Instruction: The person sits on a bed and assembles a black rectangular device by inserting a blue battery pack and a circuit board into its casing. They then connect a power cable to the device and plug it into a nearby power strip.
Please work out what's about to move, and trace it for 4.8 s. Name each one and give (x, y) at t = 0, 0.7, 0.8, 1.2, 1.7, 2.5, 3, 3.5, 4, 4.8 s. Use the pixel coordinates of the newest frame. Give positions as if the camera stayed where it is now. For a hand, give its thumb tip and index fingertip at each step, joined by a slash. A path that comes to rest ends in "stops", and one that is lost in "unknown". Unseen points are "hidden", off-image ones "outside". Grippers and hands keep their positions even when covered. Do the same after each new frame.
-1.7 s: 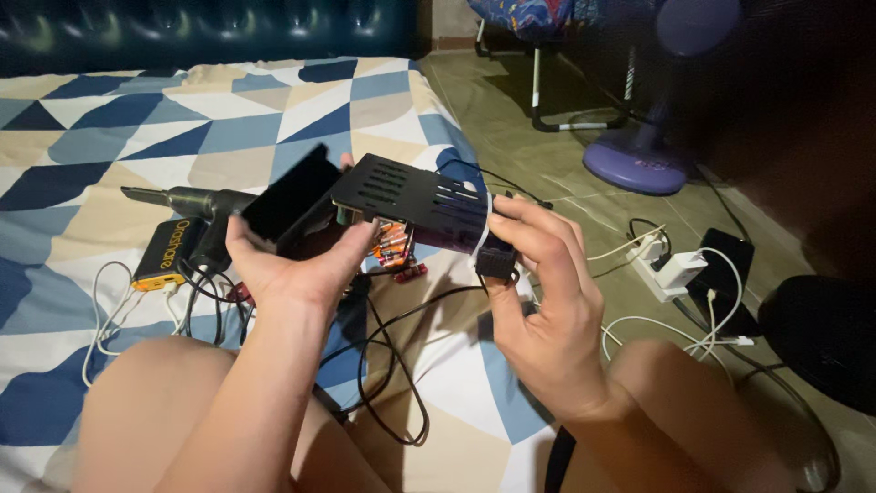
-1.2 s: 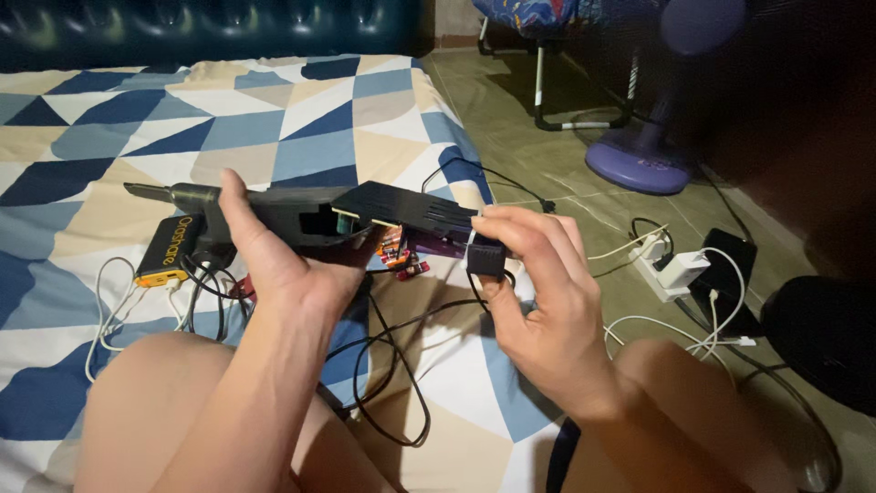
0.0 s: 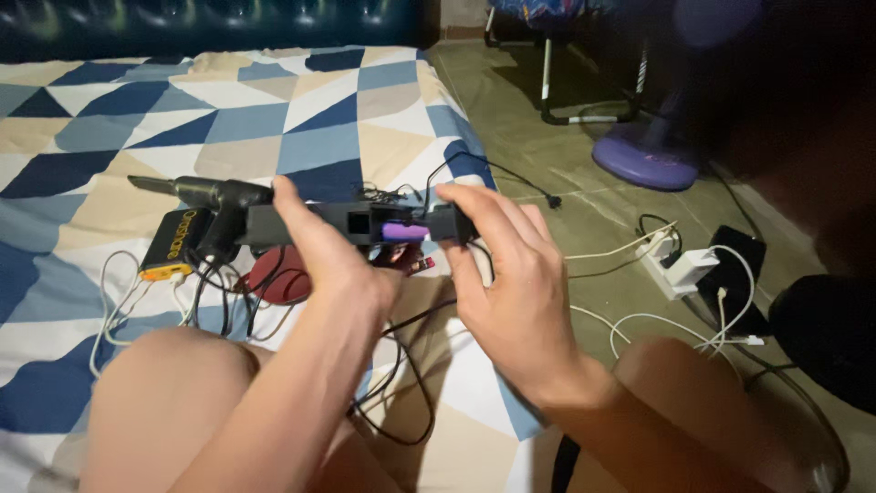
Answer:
black rectangular device casing: (322, 225) (356, 185) (354, 178) (351, 188) (359, 169) (333, 206) (372, 205) (366, 186) (399, 185) (393, 153)
blue battery pack with circuit board: (415, 229) (437, 245) (432, 239) (423, 236) (425, 230) (428, 252) (431, 245) (428, 231) (440, 234) (438, 185)
left hand: (271, 178)/(342, 182) (338, 161)/(365, 160) (314, 152)/(353, 150) (313, 133)/(365, 155) (317, 107)/(384, 126) (302, 145)/(357, 183) (349, 137)/(385, 190) (312, 128)/(373, 148) (353, 123)/(411, 154) (311, 79)/(392, 105)
right hand: (453, 250)/(454, 196) (466, 228)/(450, 253) (469, 223)/(449, 250) (451, 226)/(443, 246) (453, 228)/(445, 244) (437, 273)/(459, 224) (441, 259)/(459, 219) (459, 231)/(457, 246) (465, 231)/(441, 242) (447, 223)/(481, 142)

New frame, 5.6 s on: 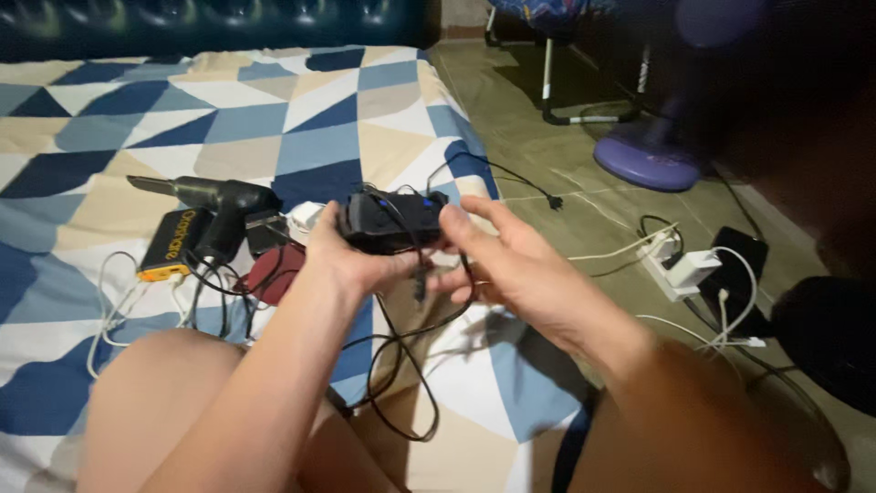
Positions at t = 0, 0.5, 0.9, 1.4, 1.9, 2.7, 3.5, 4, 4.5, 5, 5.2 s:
black rectangular device casing: (391, 222) (269, 85) outside (3, 122) (11, 148) (78, 196) (255, 179) (448, 194) (436, 213) stops
blue battery pack with circuit board: (411, 208) hidden hidden hidden (16, 152) hidden (257, 169) (457, 210) (451, 234) stops
black power cable: (404, 342) (443, 290) (440, 265) (415, 348) (406, 412) (457, 354) (472, 348) (553, 332) (542, 279) (332, 219) (324, 275)
left hand: (330, 202)/(396, 195) (178, 81)/(259, 64) (43, 67)/(134, 44) outside/(44, 93) outside/(25, 119) (35, 209)/(94, 163) (203, 164)/(259, 145) (427, 156)/(451, 178) (496, 344)/(499, 367) (229, 26)/(256, 60) (142, 32)/(173, 56)
right hand: (450, 232)/(460, 212) (441, 317)/(425, 316) (583, 240)/(576, 234) (473, 251)/(468, 252) (390, 376)/(382, 346) (464, 302)/(467, 310) (577, 245)/(591, 224) (696, 255)/(649, 246) (653, 155)/(625, 144) (670, 206)/(659, 202) (679, 233)/(676, 208)

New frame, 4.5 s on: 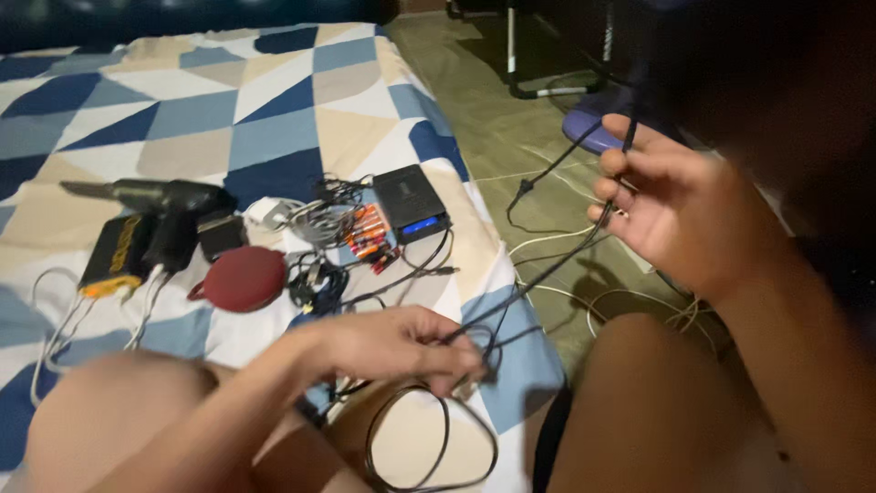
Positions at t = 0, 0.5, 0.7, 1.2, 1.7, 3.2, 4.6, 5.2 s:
black power cable: (527, 288) (290, 231) (280, 300) (336, 256) (357, 123) (681, 357) (694, 318) (736, 358)
white charger adapter: (680, 251) (680, 251) (680, 251) (680, 251) (680, 251) (688, 233) (680, 238) (628, 272)
left hand: (480, 363)/(486, 385) (113, 11)/(163, 53) outside/(56, 53) (37, 69)/(56, 69) (145, 113)/(151, 89) (645, 186)/(641, 190) (656, 215)/(656, 203) (645, 222)/(671, 175)
right hand: (644, 143)/(611, 131) (657, 189)/(645, 185) (668, 219)/(664, 192) (496, 249)/(505, 195) (547, 172)/(549, 206) (674, 235)/(717, 211) (676, 239)/(707, 226) (713, 232)/(711, 230)

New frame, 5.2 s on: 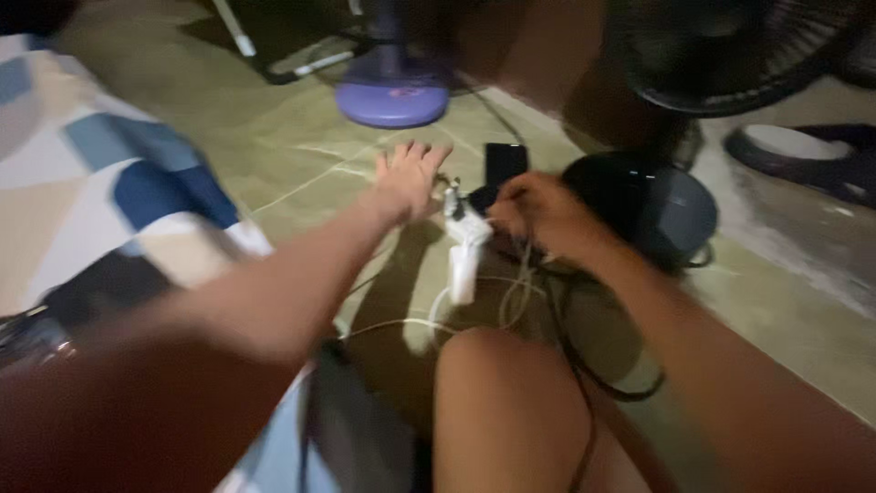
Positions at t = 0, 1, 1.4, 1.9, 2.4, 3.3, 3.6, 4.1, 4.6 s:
black rectangular device casing: (107, 285) (107, 285) (107, 285) (107, 285) (107, 285) (107, 285) (107, 285) (107, 285) (138, 300)
black power cable: (561, 342) (498, 396) (496, 384) (501, 379) (489, 377) (493, 375) stops
left hand: (441, 207)/(448, 144) (297, 462)/(276, 410) (303, 460)/(280, 409) (304, 463)/(280, 411) (306, 461)/(277, 412) (305, 461)/(274, 417) (306, 461)/(274, 417) (160, 402)/(172, 400) (173, 274)/(144, 294)
right hand: (501, 207)/(501, 203) (496, 208)/(498, 211) (496, 223)/(500, 227) (494, 221)/(507, 214) (490, 219)/(502, 201) (490, 215)/(508, 203) (488, 220)/(502, 209) stops

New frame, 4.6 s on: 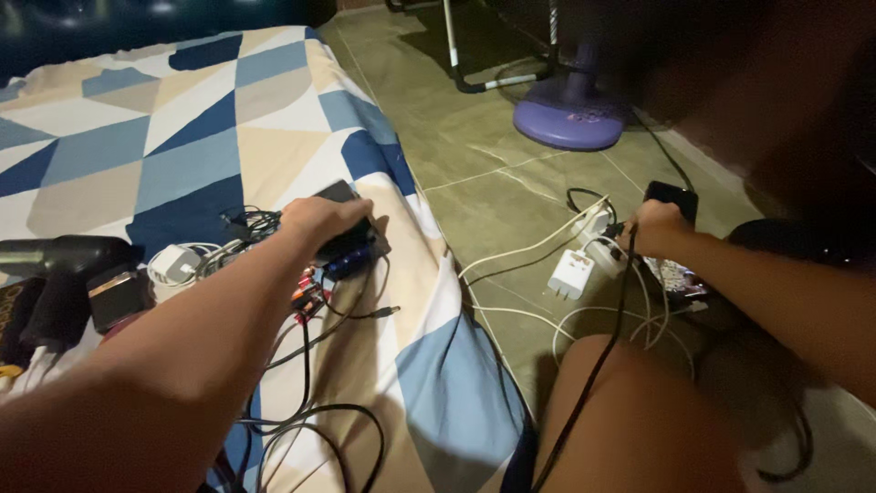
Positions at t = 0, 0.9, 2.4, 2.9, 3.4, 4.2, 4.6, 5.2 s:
black rectangular device casing: (342, 223) (282, 129) (353, 232) (350, 234) (339, 232) stops
black power cable: (591, 383) (588, 382) (572, 379) (570, 391) (561, 394) (551, 373) (555, 354) (575, 354)
left hand: (373, 209)/(344, 221) (254, 127)/(326, 114) (392, 229)/(298, 222) (373, 228)/(296, 220) (345, 259)/(303, 233) (617, 216)/(617, 202) (603, 212)/(607, 200) (606, 225)/(600, 203)
right hand: (624, 237)/(638, 235) (626, 240)/(642, 235) (620, 237)/(638, 231) (618, 236)/(642, 232) (616, 231)/(644, 227) (622, 234)/(623, 227) (620, 225)/(636, 228) (641, 202)/(652, 199)

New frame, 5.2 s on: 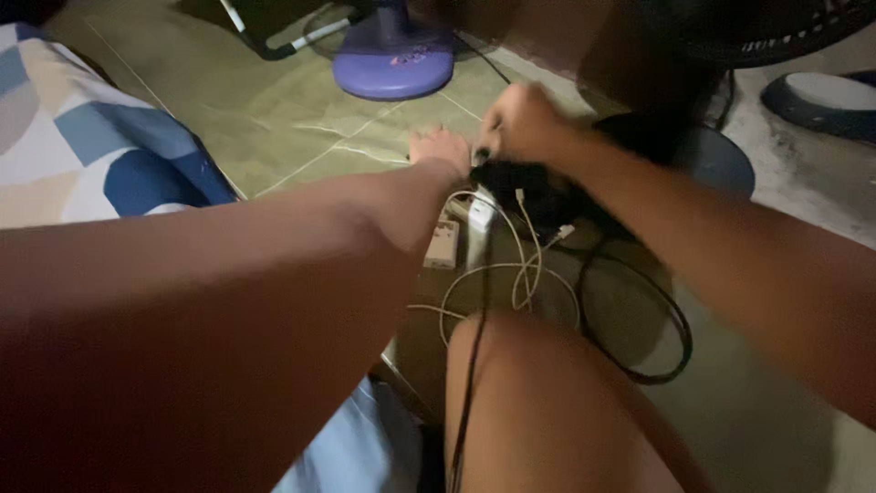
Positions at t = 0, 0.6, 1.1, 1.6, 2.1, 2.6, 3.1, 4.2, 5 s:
black rectangular device casing: (115, 323) (115, 323) (115, 323) (115, 323) (115, 323) (115, 323) (115, 323) outside outside
blue battery pack with circuit board: (137, 363) (137, 363) (137, 363) (137, 363) (137, 363) (137, 363) (137, 363) outside hidden
black power cable: (478, 336) (530, 434) outside outside outside outside outside outside outside
white charger adapter: (442, 244) (442, 244) (437, 256) (501, 159) (483, 194) (481, 204) outside outside hidden
left hand: (469, 183)/(456, 159) (430, 321)/(521, 350) outside (281, 362)/(241, 292) (397, 280)/(367, 249) (397, 284)/(373, 249) outside unknown
right hand: (493, 148)/(505, 141) (454, 182)/(466, 181) (435, 243)/(431, 212) (500, 157)/(505, 147) (471, 204)/(496, 172) (473, 210)/(501, 171) (201, 299)/(247, 259) unknown

